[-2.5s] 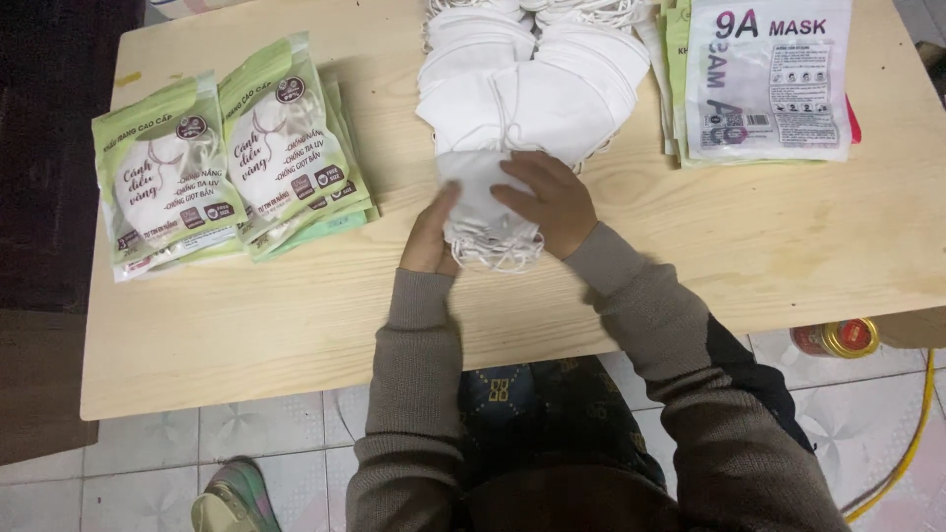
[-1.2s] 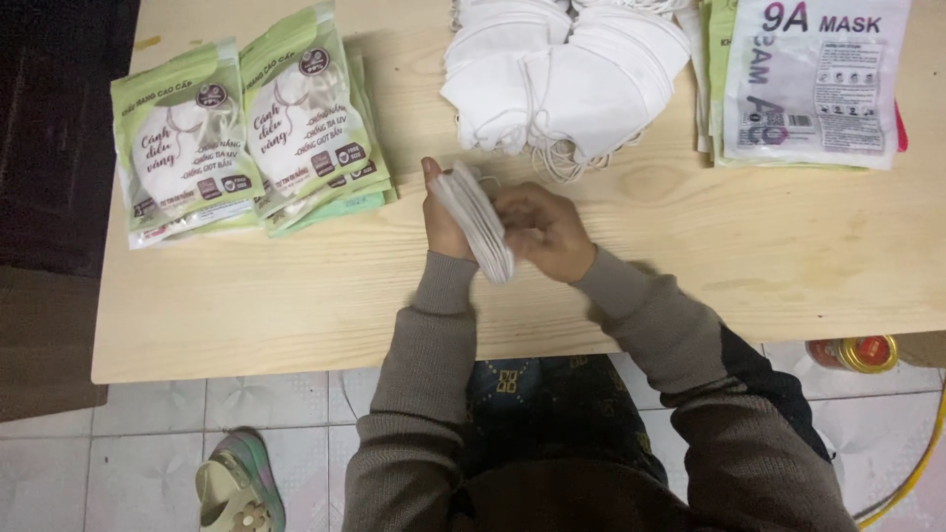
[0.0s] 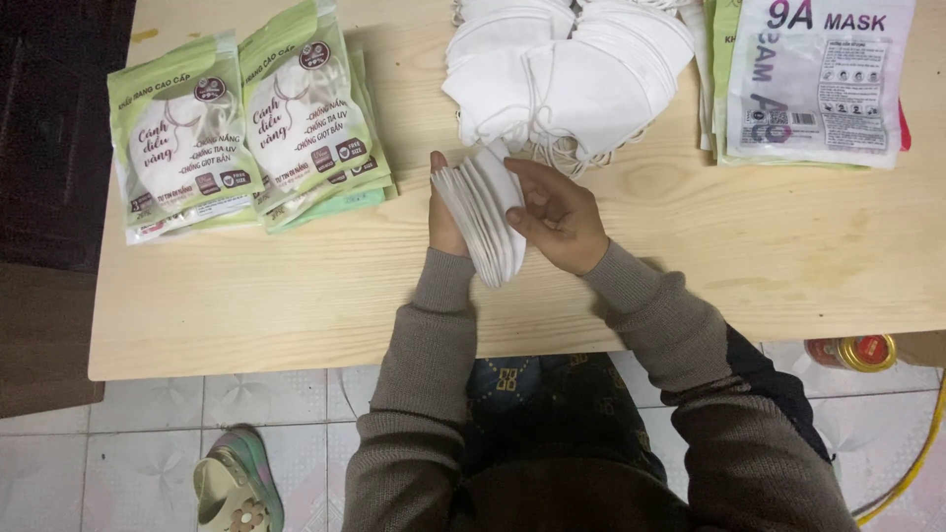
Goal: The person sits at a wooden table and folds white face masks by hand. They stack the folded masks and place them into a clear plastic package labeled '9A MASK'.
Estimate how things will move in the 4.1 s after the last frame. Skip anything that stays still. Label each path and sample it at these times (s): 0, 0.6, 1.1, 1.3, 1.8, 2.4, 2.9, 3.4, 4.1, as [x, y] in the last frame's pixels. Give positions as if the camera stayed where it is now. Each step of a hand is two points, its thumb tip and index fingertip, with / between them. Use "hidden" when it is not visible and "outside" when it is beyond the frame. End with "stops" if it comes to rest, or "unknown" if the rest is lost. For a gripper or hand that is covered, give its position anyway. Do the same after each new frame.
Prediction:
left hand: [428, 148]/[456, 179] [432, 149]/[457, 176] [433, 149]/[457, 173] [433, 148]/[459, 171] [437, 149]/[461, 169] [439, 148]/[463, 164] [440, 147]/[462, 159] stops
right hand: [510, 211]/[510, 164] [517, 196]/[508, 173] [507, 218]/[504, 188] [515, 200]/[498, 181] [516, 207]/[504, 174] [500, 226]/[503, 172] [506, 216]/[501, 188] [507, 217]/[501, 183] [496, 227]/[497, 184]

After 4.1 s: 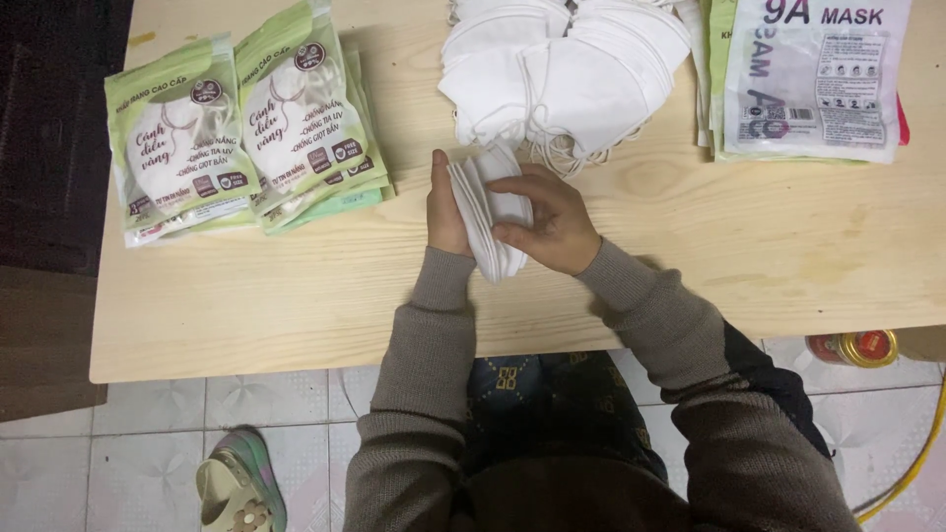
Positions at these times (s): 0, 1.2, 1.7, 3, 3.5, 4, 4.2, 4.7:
stack of white face masks: [488, 213] [492, 214] [492, 213] [546, 182] [501, 195] [495, 211] [497, 213] [385, 238]
9A MASK plastic package: [814, 74] [814, 74] [814, 74] [814, 74] [814, 74] [824, 56] [825, 53] [631, 216]
left hand: [439, 151]/[457, 156] [444, 155]/[466, 163] [442, 157]/[468, 167] [538, 215]/[533, 187] [506, 224]/[489, 201] [501, 243]/[485, 212] [504, 244]/[491, 215] [418, 265]/[382, 245]
right hand: [493, 226]/[493, 183] [515, 199]/[500, 164] [497, 219]/[494, 181] [571, 208]/[588, 152] [716, 152]/[717, 138] [836, 148]/[810, 126] [832, 138]/[815, 130] [542, 223]/[535, 158]

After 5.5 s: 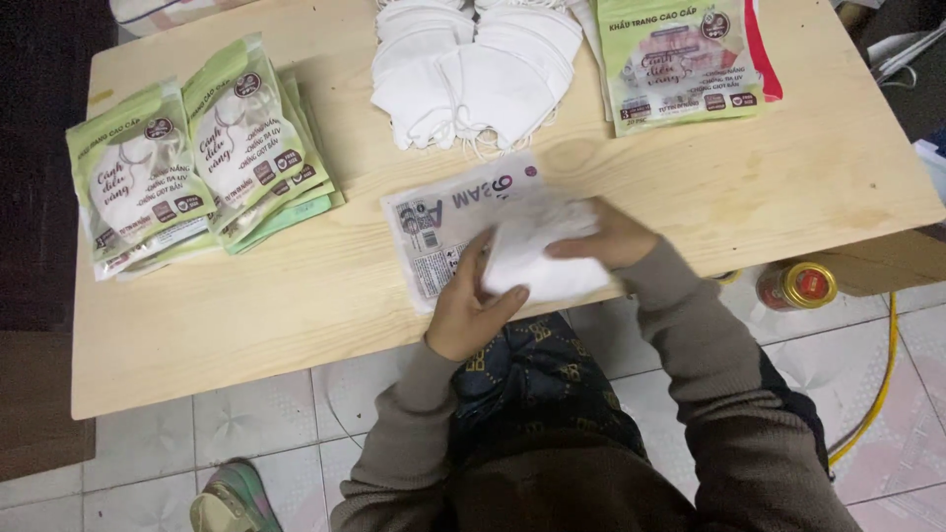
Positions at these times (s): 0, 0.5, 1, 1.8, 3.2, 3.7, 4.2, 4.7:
stack of white face masks: [541, 254] [620, 176] [614, 182] [582, 206] [508, 253] [442, 265] [452, 269] [443, 274]
9A MASK plastic package: [466, 232] [462, 237] [430, 250] [430, 251] [425, 282] [426, 278] [448, 278] [460, 282]
left hand: [528, 290]/[494, 227] [498, 288]/[473, 239] [529, 296]/[487, 243] [476, 266]/[473, 247] [476, 256]/[464, 211] [492, 267]/[492, 226] [485, 269]/[469, 227] [510, 260]/[495, 221]
right hand: [537, 255]/[527, 222] [614, 179]/[627, 150] [613, 185]/[624, 156] [579, 211]/[591, 178] [492, 252]/[489, 236] [467, 281]/[461, 265] [509, 279]/[488, 242] [502, 277]/[486, 258]

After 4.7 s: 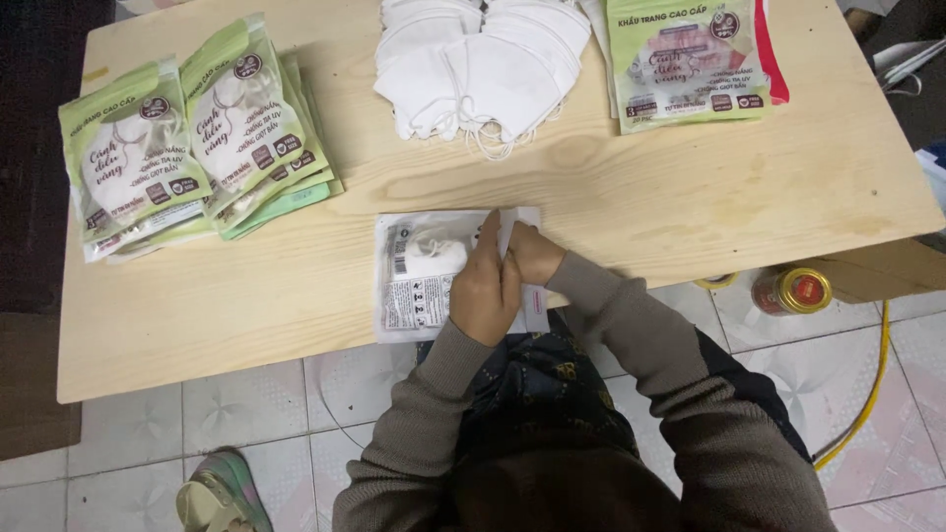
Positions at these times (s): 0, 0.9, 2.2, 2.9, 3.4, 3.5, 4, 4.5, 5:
9A MASK plastic package: [457, 275] [444, 267] [453, 274] [435, 286] [400, 216] [369, 199] [224, 56] [227, 57] [141, 61]
left hand: [508, 254]/[494, 214] [528, 328]/[504, 268] [488, 309]/[500, 287] [391, 270]/[411, 268] [450, 287]/[461, 260] [398, 270]/[406, 241] [240, 116]/[251, 63] [228, 170]/[238, 80] [427, 184]/[421, 146]
right hand: [499, 271]/[483, 252] [511, 253]/[483, 243] [548, 245]/[532, 222] [504, 311]/[485, 273] [460, 259]/[454, 223] [449, 241]/[445, 195] [579, 414]/[568, 383] [605, 150]/[588, 121] [543, 85]/[560, 34]

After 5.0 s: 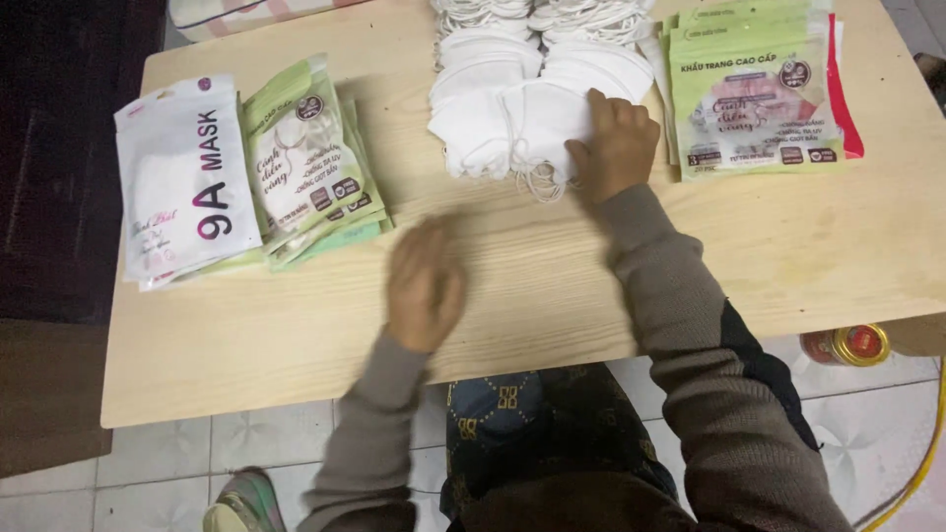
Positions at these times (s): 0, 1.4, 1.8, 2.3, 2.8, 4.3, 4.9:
stack of white face masks: [559, 130] [493, 236] stops
white face mask: hidden [531, 142] [509, 220] [498, 227] hidden hidden hidden
left hand: [453, 263]/[448, 226] [458, 213]/[469, 201] [448, 207]/[461, 193] [458, 206]/[468, 186] [457, 212]/[472, 203] [456, 214]/[468, 204] [452, 212]/[462, 212]
right hand: [573, 147]/[593, 98] [566, 138]/[567, 136] [532, 193]/[531, 182] [514, 205]/[519, 196] [543, 160]/[555, 122] [555, 159]/[575, 130] [565, 150]/[571, 131]

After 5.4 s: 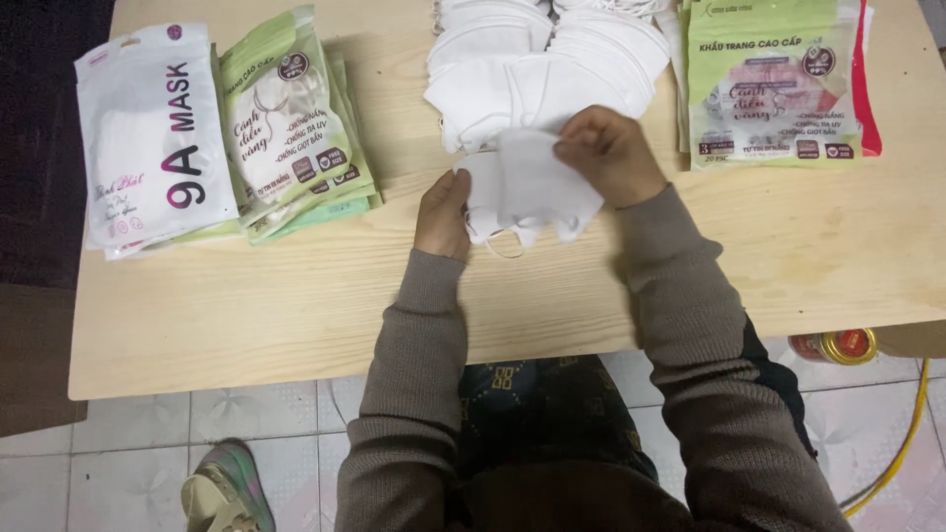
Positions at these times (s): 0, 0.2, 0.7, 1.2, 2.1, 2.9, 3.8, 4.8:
white face mask: [547, 177] [527, 193] [519, 198] hidden hidden hidden hidden hidden
white face mask: hidden hidden [577, 102] [571, 112] [521, 193] hidden hidden hidden
white face mask: hidden hidden hidden hidden [567, 97] [562, 99] [557, 129] [520, 194]
right hand: [558, 143]/[560, 139] [536, 168]/[539, 153] [533, 162]/[534, 150] [594, 124]/[604, 82] [531, 175]/[535, 159] [571, 133]/[599, 70] [599, 104]/[604, 106] [563, 126]/[581, 94]

